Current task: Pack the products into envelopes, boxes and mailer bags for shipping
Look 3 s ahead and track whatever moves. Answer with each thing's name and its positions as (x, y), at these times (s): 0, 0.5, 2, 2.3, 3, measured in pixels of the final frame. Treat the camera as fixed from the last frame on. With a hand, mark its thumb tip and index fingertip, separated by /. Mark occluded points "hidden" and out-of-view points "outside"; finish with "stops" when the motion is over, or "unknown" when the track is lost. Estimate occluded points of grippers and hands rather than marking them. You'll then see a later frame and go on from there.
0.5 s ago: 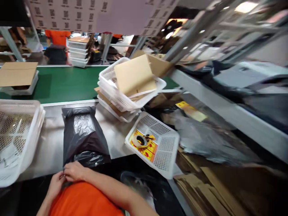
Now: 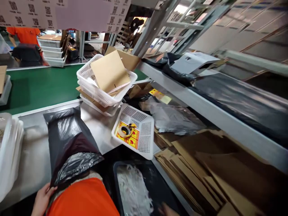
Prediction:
black plastic mailer bag: (71, 146) (72, 144) (69, 129) (70, 131) (68, 127)
left hand: (55, 187)/(56, 184) (44, 175)/(50, 161) unknown

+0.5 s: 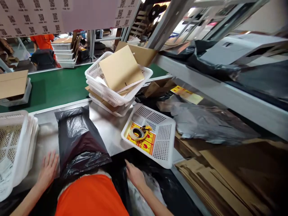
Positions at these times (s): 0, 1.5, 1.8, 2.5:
black plastic mailer bag: (80, 142) (78, 128) (79, 130) (77, 126)
right hand: (127, 164)/(123, 161) (96, 120)/(95, 124) (91, 124)/(90, 128) (82, 128)/(85, 127)

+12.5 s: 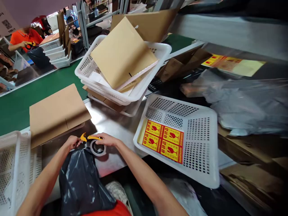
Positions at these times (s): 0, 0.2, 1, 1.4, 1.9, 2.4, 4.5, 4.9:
black plastic mailer bag: hidden (82, 184) (75, 171) (80, 167) (77, 173) (77, 174) (73, 159) (72, 161)
yellow tape dispenser with tape roll: (95, 145) (101, 154) (122, 165) (136, 172) (133, 182) (109, 177) (117, 180) (89, 200)
right hand: (97, 145)/(91, 138) (100, 150)/(95, 147) unknown

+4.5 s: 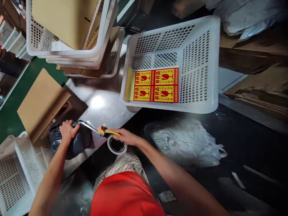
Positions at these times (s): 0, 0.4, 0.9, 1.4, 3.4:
black plastic mailer bag: (71, 140) (72, 142) (73, 144) (87, 145) hidden
yellow tape dispenser with tape roll: (114, 141) (96, 164) (98, 154) (101, 141) (111, 155)
left hand: (78, 123)/(74, 124) (75, 122)/(72, 123) (62, 134)/(60, 130) (66, 145)/(70, 145) unknown
right hand: (112, 136)/(107, 130) (95, 162)/(92, 151) unknown

